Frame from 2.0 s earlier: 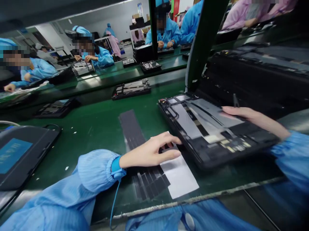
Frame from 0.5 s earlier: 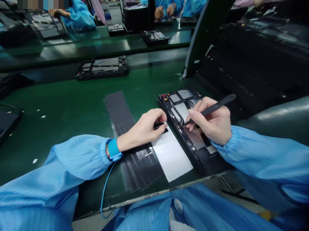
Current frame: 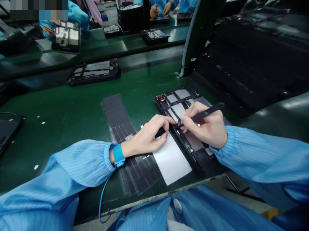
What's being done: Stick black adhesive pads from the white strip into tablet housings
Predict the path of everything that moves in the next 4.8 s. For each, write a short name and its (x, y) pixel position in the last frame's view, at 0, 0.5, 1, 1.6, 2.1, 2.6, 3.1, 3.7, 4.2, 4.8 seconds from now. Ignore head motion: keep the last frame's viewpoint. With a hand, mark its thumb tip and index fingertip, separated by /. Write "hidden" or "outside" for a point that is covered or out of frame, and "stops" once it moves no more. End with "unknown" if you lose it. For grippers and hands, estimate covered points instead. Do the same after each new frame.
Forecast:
open black tablet housing: (192, 127) (192, 127) (192, 127) (192, 127) (192, 127) (192, 127) (192, 127) (192, 127) (204, 132) (184, 104)
black tweezers: (202, 115) (212, 111) (144, 146) (175, 104) (174, 103) (173, 99) (174, 99) (174, 100) (208, 83) (208, 87)
small black adhesive pad: hidden hidden (137, 166) (155, 146) hidden hidden hidden hidden hidden hidden
left hand: (165, 134)/(167, 134) (156, 133)/(160, 133) (137, 156)/(139, 141) (143, 152)/(138, 139) (170, 147)/(167, 135) (169, 147)/(172, 139) (167, 141)/(172, 137) (169, 148)/(175, 145) (173, 118)/(161, 131) (161, 76)/(151, 77)
right hand: (181, 120)/(189, 125) (179, 124)/(182, 126) (135, 160)/(141, 157) (156, 123)/(163, 122) (165, 105)/(171, 109) (166, 102)/(169, 106) (168, 100)/(170, 104) (168, 99)/(172, 103) (193, 82)/(203, 92) (200, 77)/(205, 87)

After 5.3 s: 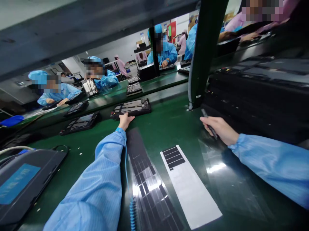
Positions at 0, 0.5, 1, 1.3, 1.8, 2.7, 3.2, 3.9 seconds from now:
open black tablet housing: (131, 108) (138, 109) stops
black tweezers: (209, 124) (198, 119) (185, 124) (185, 124) (179, 127) stops
left hand: (129, 107)/(130, 109) (165, 137)/(164, 132) (169, 167)/(176, 154) stops
right hand: (201, 117)/(208, 127) (190, 118)/(197, 125) (183, 126)/(186, 128) (184, 126)/(187, 128) (178, 131)/(178, 129) (179, 131)/(179, 129) stops

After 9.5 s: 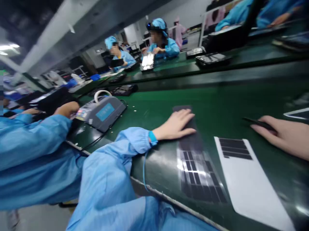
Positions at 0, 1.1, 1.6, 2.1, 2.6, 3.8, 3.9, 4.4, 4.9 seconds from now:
black tweezers: hidden (238, 123) (202, 123) (195, 114) (192, 113) (190, 110) (203, 102) (250, 91) (250, 95)
clear sheet of black pads: (193, 154) (186, 146) (186, 146) (184, 144) (184, 147) (188, 145) stops
left hand: (195, 132)/(193, 116) (180, 118)/(176, 107) (181, 118)/(178, 106) (180, 115)/(175, 104) (181, 114)/(180, 104) (176, 112)/(178, 105) (177, 112)/(178, 105) (180, 113)/(179, 105) (180, 113)/(179, 105)

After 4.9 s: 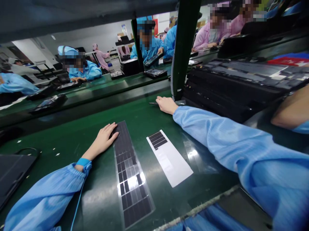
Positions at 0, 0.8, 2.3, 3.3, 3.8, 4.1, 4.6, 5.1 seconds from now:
open black tablet housing: hidden hidden hidden (162, 85) (160, 86) (160, 87) (159, 117) (177, 140)
black tweezers: (155, 103) (217, 161) (192, 116) hidden hidden hidden (185, 117) (216, 145)
left hand: (118, 133)/(117, 125) (120, 132)/(119, 124) (192, 136)/(188, 121) (158, 160)/(161, 141) (159, 158)/(161, 140) (159, 157)/(162, 140) (154, 157)/(152, 141) (151, 149)/(156, 143)
right hand: (161, 103)/(159, 103) (215, 162)/(202, 147) (190, 119)/(187, 111) (156, 87)/(160, 86) unknown

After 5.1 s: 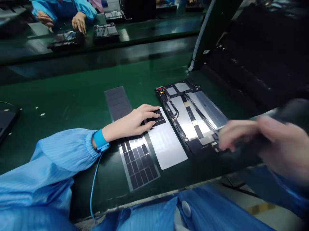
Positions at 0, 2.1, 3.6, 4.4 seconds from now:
black tweezers: (263, 132) (209, 101) (195, 81) (165, 90)
left hand: (155, 124)/(162, 118) (156, 121)/(161, 121) (150, 132)/(141, 125) (164, 131)/(161, 133)
right hand: (251, 121)/(227, 151) (182, 108)/(185, 108) (176, 93)/(178, 99) (160, 93)/(169, 100)

